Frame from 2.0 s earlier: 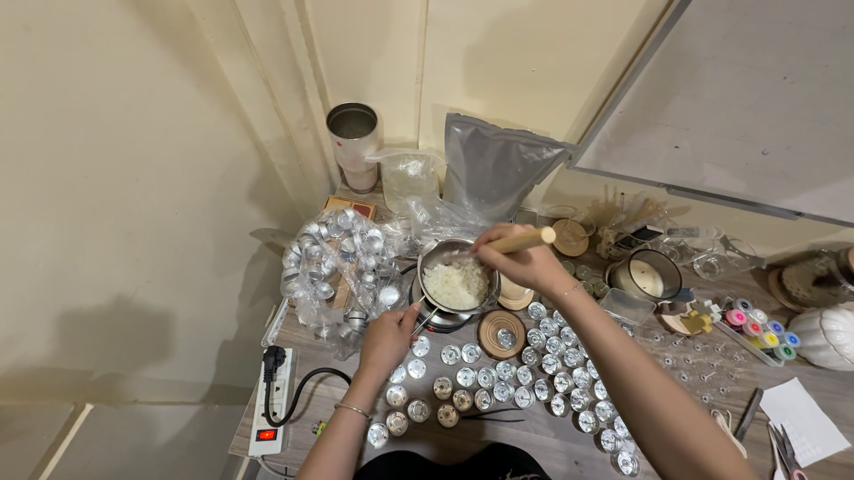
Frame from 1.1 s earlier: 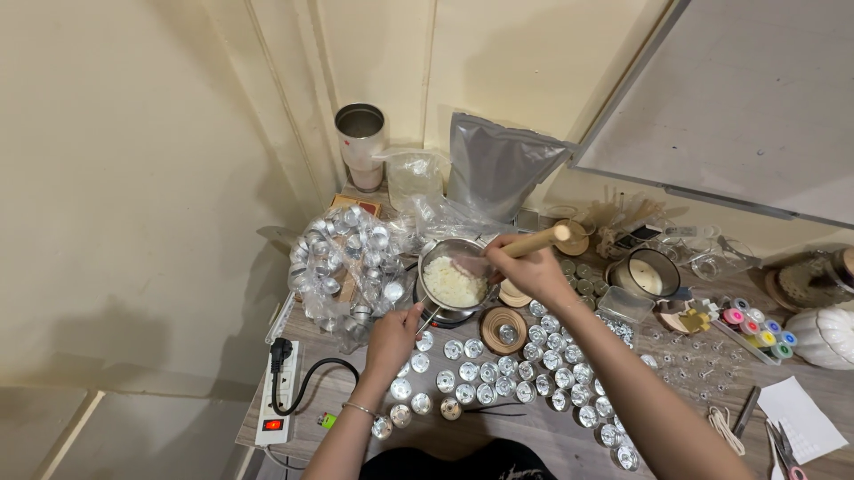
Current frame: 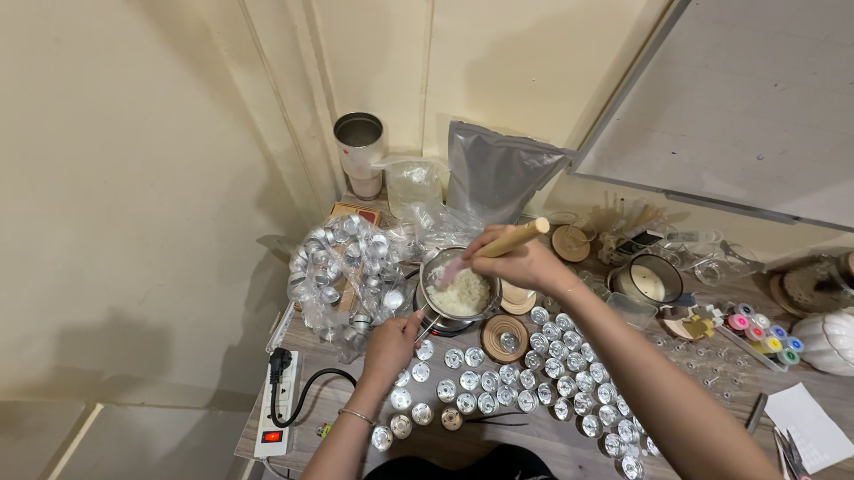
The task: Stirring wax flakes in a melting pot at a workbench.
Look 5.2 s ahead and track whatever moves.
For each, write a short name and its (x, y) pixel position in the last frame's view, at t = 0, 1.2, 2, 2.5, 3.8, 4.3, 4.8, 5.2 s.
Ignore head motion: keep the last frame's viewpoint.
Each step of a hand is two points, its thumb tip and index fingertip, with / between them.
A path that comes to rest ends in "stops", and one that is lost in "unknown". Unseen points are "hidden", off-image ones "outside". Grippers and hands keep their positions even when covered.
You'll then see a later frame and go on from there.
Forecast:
pink spatula with wooden handle: (490, 249) (496, 247) (495, 263) (493, 252) (500, 257) (514, 271) (508, 256) (512, 267)
right hand: (475, 268)/(469, 259) (478, 255)/(479, 258) (476, 270)/(477, 273) (476, 263)/(477, 268) (482, 265)/(482, 270) (494, 277)/(492, 276) (487, 262)/(490, 268) (491, 277)/(486, 274)

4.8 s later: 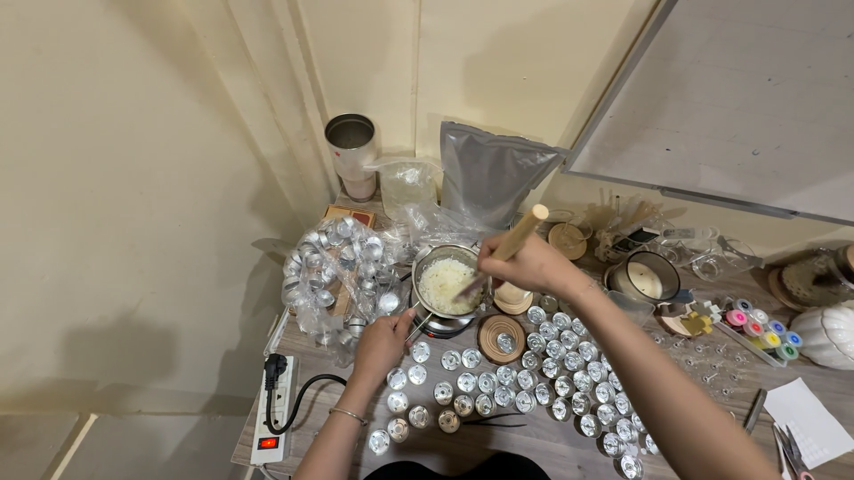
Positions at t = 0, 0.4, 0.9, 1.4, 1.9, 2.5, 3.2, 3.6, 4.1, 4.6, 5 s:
pink spatula with wooden handle: (500, 255) (505, 266) (506, 255) (498, 256) (498, 270) (492, 264) (486, 263) (488, 260) (543, 260) (593, 276) (556, 267)
left hand: (412, 310)/(407, 343) (412, 310)/(406, 342) (412, 310)/(406, 342) (412, 310)/(406, 341) (413, 309)/(407, 343) (411, 312)/(405, 345) (413, 315)/(409, 348) (411, 318)/(411, 349) (427, 332)/(439, 358) stops
right hand: (480, 261)/(483, 267) (484, 276)/(479, 273) (486, 262)/(486, 270) (482, 263)/(477, 266) (481, 280)/(480, 283) (473, 268)/(474, 272) (468, 269)/(467, 271) (474, 268)/(471, 272) (535, 255)/(525, 259) (578, 264)/(570, 269) (544, 260)/(537, 264)

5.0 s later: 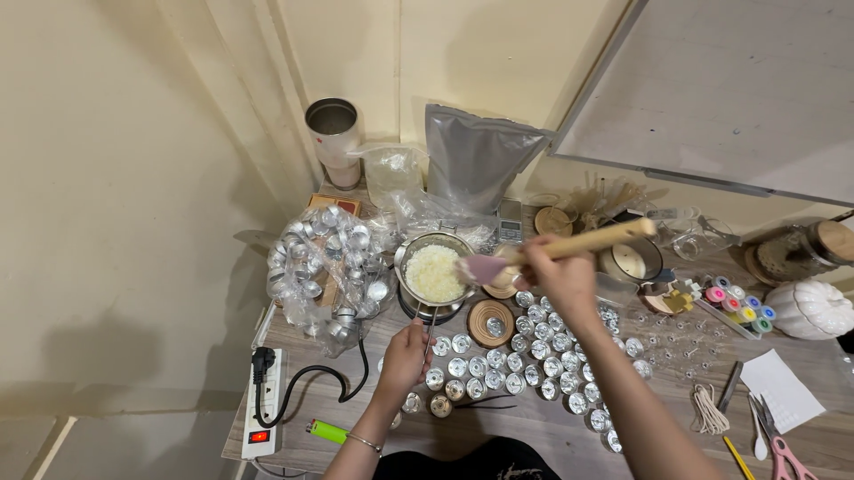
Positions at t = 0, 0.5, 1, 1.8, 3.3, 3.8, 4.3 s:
pink spatula with wooden handle: (544, 252) (563, 234) (519, 233) (512, 227) (491, 248) stops
left hand: (418, 320)/(431, 345) (419, 319)/(433, 345) (419, 319)/(433, 345) (420, 318)/(433, 343) (605, 465)/(609, 420) (519, 439)/(525, 417) unknown
right hand: (532, 245)/(525, 249) (543, 228)/(538, 235) (499, 230)/(497, 237) (495, 224)/(492, 231) (474, 254)/(470, 255) stops

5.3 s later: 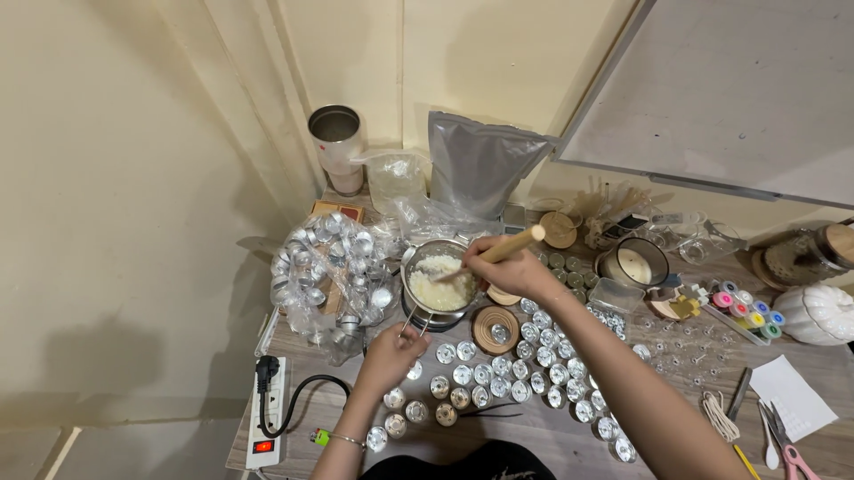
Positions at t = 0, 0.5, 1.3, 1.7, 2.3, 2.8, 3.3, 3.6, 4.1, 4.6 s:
pink spatula with wooden handle: (488, 257) (488, 258) (478, 255) (462, 258) (487, 243) (484, 247) (477, 252) (453, 253) (440, 244) (427, 247)
right hand: (468, 262)/(466, 266) (465, 267)/(466, 271) (459, 267)/(453, 269) (448, 270)/(441, 271) (469, 252)/(471, 258) (465, 252)/(465, 257) (458, 263)/(458, 263) (443, 268)/(447, 261) (426, 263)/(430, 256) (420, 265)/(437, 261)

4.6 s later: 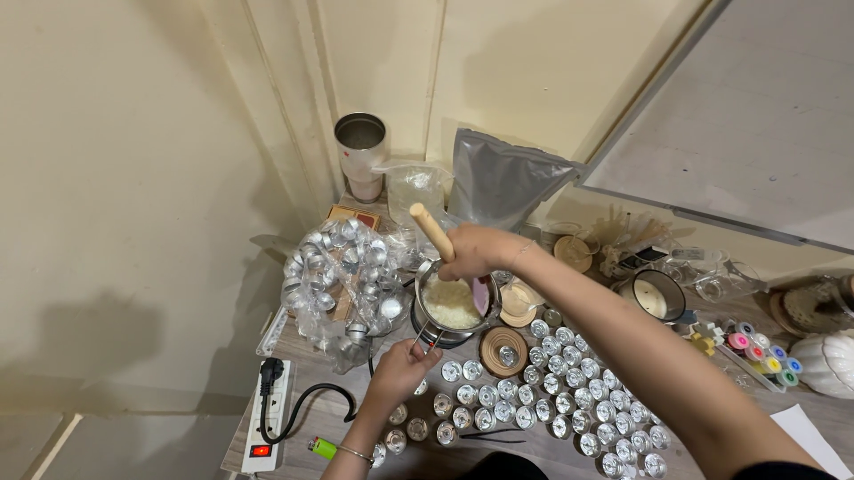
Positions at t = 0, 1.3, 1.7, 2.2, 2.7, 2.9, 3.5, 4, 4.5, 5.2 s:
pink spatula with wooden handle: (451, 259) (557, 280) (569, 267) (575, 262) (559, 264) (564, 272) (587, 264) (556, 281) (575, 282) (598, 265)
right hand: (443, 276)/(459, 274) (546, 285)/(536, 281) (556, 274)/(546, 272) (562, 267)/(551, 266) (557, 253)/(548, 259) (565, 261)/(556, 273) (583, 249)/(574, 265) (558, 276)/(547, 274) (576, 280)/(565, 277) (587, 265)/(578, 259)

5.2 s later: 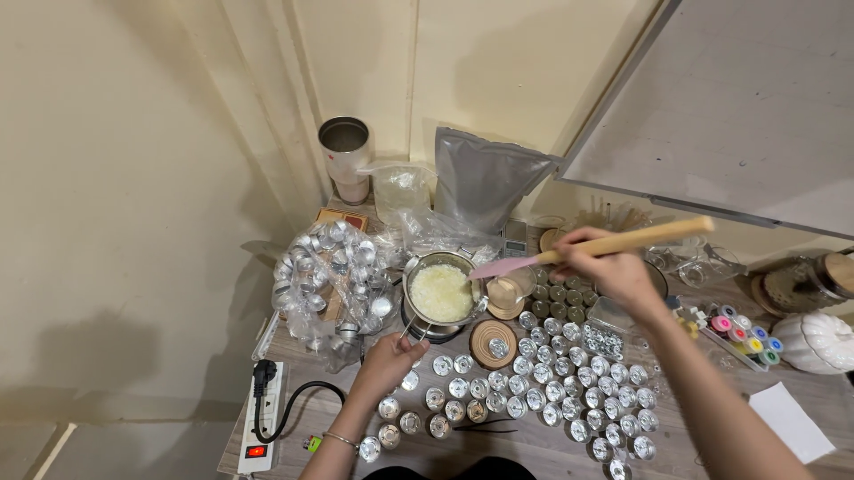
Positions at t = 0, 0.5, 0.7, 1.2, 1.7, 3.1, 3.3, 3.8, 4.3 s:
pink spatula with wooden handle: (576, 251) (523, 254) (526, 269) (530, 266) (524, 262) (447, 248) (447, 237) (457, 246) (494, 255)
right hand: (565, 251)/(557, 246) (506, 259)/(511, 262) (507, 272)/(509, 273) (515, 268)/(517, 265) (506, 266)/(509, 266) (440, 259)/(452, 249) (439, 250)/(452, 241) (451, 255)/(462, 254) (475, 265)/(475, 265)

